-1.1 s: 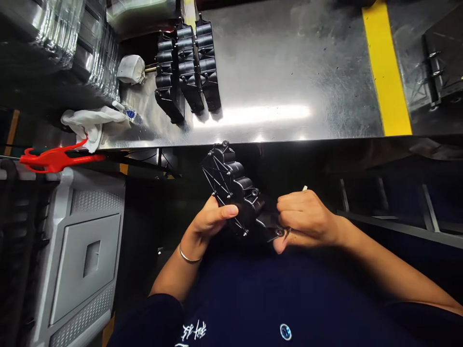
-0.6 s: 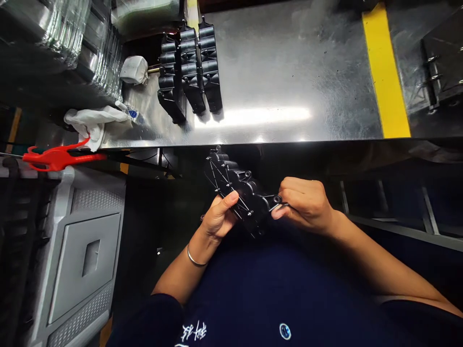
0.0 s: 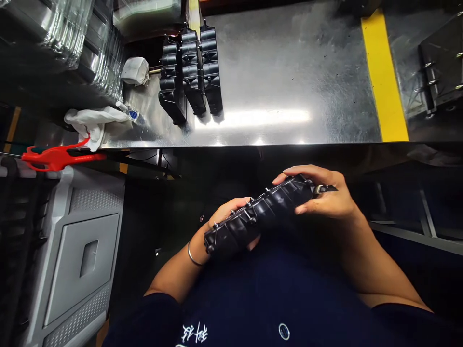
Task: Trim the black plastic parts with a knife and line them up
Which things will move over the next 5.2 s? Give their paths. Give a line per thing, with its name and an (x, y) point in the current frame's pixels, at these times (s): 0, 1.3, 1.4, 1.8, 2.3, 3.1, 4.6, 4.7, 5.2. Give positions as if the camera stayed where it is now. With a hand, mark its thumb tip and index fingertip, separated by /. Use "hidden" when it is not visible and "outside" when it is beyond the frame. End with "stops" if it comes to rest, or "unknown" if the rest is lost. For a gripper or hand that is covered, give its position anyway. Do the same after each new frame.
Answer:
black ribbed plastic part: (258, 215) (236, 198) (236, 198) (235, 192) (239, 191) (243, 203) (246, 188) (243, 189) (240, 189)
thin trimming knife: (322, 189) (278, 219) (279, 216) (275, 207) (280, 196) (307, 184) (279, 187) (277, 188) (276, 190)
left hand: (251, 200)/(261, 220) (237, 209)/(246, 204) (237, 207)/(243, 204) (237, 197)/(240, 199) (240, 191)/(240, 192) (234, 201)/(239, 199) (237, 192)/(237, 191) stops
right hand: (295, 209)/(285, 171) (267, 239)/(280, 222) (266, 232)/(282, 219) (266, 214)/(283, 209) (266, 205)/(279, 200) (276, 202)/(288, 204) (285, 183)/(272, 191) (277, 190)/(268, 195) (276, 194)/(268, 197)

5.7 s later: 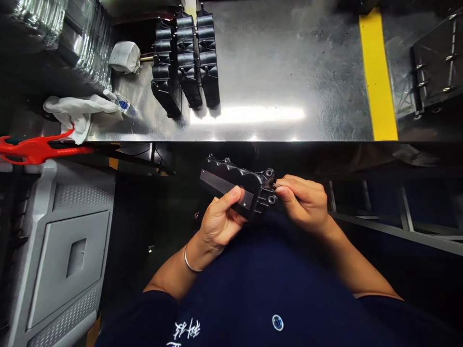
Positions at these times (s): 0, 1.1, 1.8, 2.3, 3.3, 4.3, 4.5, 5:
black ribbed plastic part: (237, 186) (233, 186) (237, 198) (205, 177) (214, 179) (243, 192) (242, 192) (249, 197)
thin trimming knife: (275, 187) (270, 188) (292, 165) (262, 194) (297, 191) (311, 182) (312, 183) (300, 195)
left hand: (241, 189)/(238, 192) (234, 187)/(232, 189) (237, 197)/(232, 211) (232, 193)/(230, 197) (238, 187)/(240, 190) (246, 196)/(246, 196) (245, 194)/(246, 194) (241, 192)/(244, 198)
right hand: (277, 190)/(266, 192) (269, 192)/(262, 197) (288, 161)/(276, 164) (262, 195)/(257, 205) (264, 189)/(265, 194) (268, 220)/(293, 204) (267, 217)/(294, 204) (271, 216)/(258, 200)

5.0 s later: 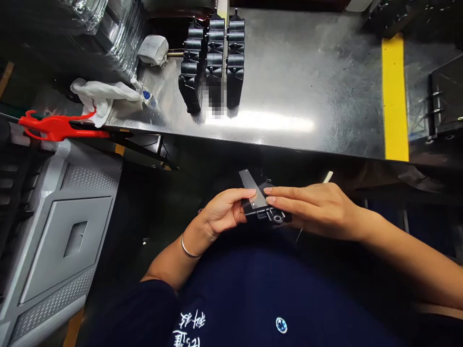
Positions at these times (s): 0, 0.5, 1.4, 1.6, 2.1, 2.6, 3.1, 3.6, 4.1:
black ribbed plastic part: (260, 198) (257, 196) (258, 216) (259, 216) (259, 215) (261, 215) (262, 215) (260, 215) (257, 211)
thin trimming knife: (315, 200) (311, 203) (274, 200) (273, 202) (281, 213) (279, 210) (282, 211) (283, 211) (279, 208)
left hand: (252, 192)/(255, 198) (249, 182)/(249, 191) (258, 194)/(252, 203) (259, 194)/(252, 204) (260, 192)/(251, 203) (261, 192)/(252, 203) (265, 192)/(253, 204) (266, 190)/(252, 203) (261, 185)/(250, 200)
right hand: (282, 218)/(272, 201) (281, 205)/(275, 193) (277, 200)/(278, 211) (274, 203)/(276, 212) (285, 211)/(281, 217) (283, 208)/(281, 216) (284, 239)/(282, 219) (270, 234)/(285, 220) (269, 223)/(284, 215)

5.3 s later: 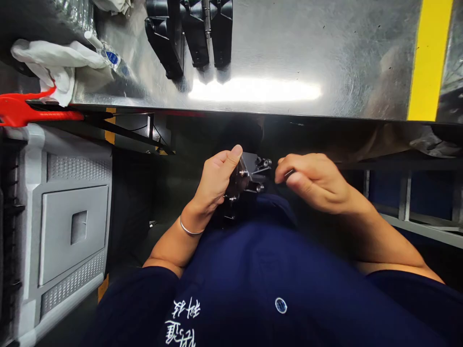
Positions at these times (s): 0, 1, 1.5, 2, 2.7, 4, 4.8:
black ribbed plastic part: (245, 181) (243, 183) (253, 185) (258, 184) (262, 135) (263, 192) (259, 167)
thin trimming knife: (289, 174) (263, 171) (279, 185) (282, 199) (320, 105) (286, 167) (322, 183)
left hand: (244, 145)/(241, 166) (241, 145)/(238, 166) (246, 156)/(241, 170) (248, 156)/(243, 171) (274, 152)/(292, 132) (269, 187)/(262, 188) (246, 146)/(246, 160)
right hand: (282, 177)/(279, 185) (268, 176)/(268, 183) (276, 189)/(293, 203) (268, 218)/(292, 205) (335, 104)/(301, 110) (295, 167)/(282, 178) (287, 196)/(277, 150)

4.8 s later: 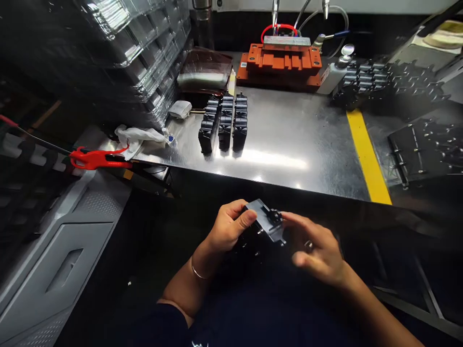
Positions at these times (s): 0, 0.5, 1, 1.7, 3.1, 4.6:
black ribbed plastic part: (263, 227) (273, 138) (253, 120) stops
thin trimming knife: (308, 246) hidden hidden (314, 205) (322, 176) (316, 193)
black ribbed plastic part: (411, 152) (411, 152) (342, 169) (264, 188) (258, 203) (261, 207)
left hand: (256, 212)/(254, 220) (247, 194)/(247, 188) (253, 192)/(250, 190) (288, 184)/(279, 184) (267, 199)/(261, 199) (261, 197)/(259, 199)
right hand: (285, 254)/(275, 215) (277, 141)/(283, 133) unknown

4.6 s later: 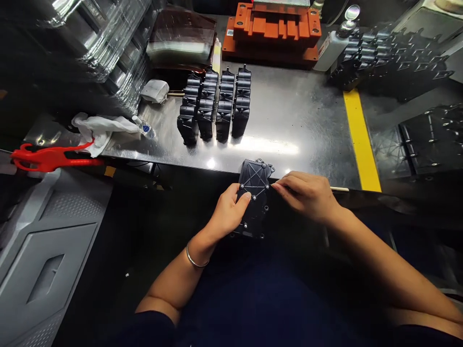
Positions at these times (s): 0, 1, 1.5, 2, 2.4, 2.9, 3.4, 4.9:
thin trimming knife: (310, 186) (311, 176) (304, 184) (307, 188) (311, 174) (306, 172) (310, 214) (273, 207)
black ribbed plastic part: (252, 198) (250, 194) (250, 194) (248, 194) (248, 193) (247, 208) (250, 210) (224, 233)
left hand: (251, 193)/(249, 195) (248, 190)/(246, 192) (248, 190)/(247, 190) (247, 189)/(245, 190) (246, 188)/(245, 190) (253, 203)/(247, 202) (229, 220)/(231, 204) (230, 226)/(222, 214)
right hand: (274, 185)/(278, 190) (270, 180)/(278, 184) (273, 183)/(275, 187) (274, 186)/(276, 189) (269, 181)/(278, 184) (282, 175)/(280, 175) (283, 208)/(272, 201) (274, 212)/(266, 201)

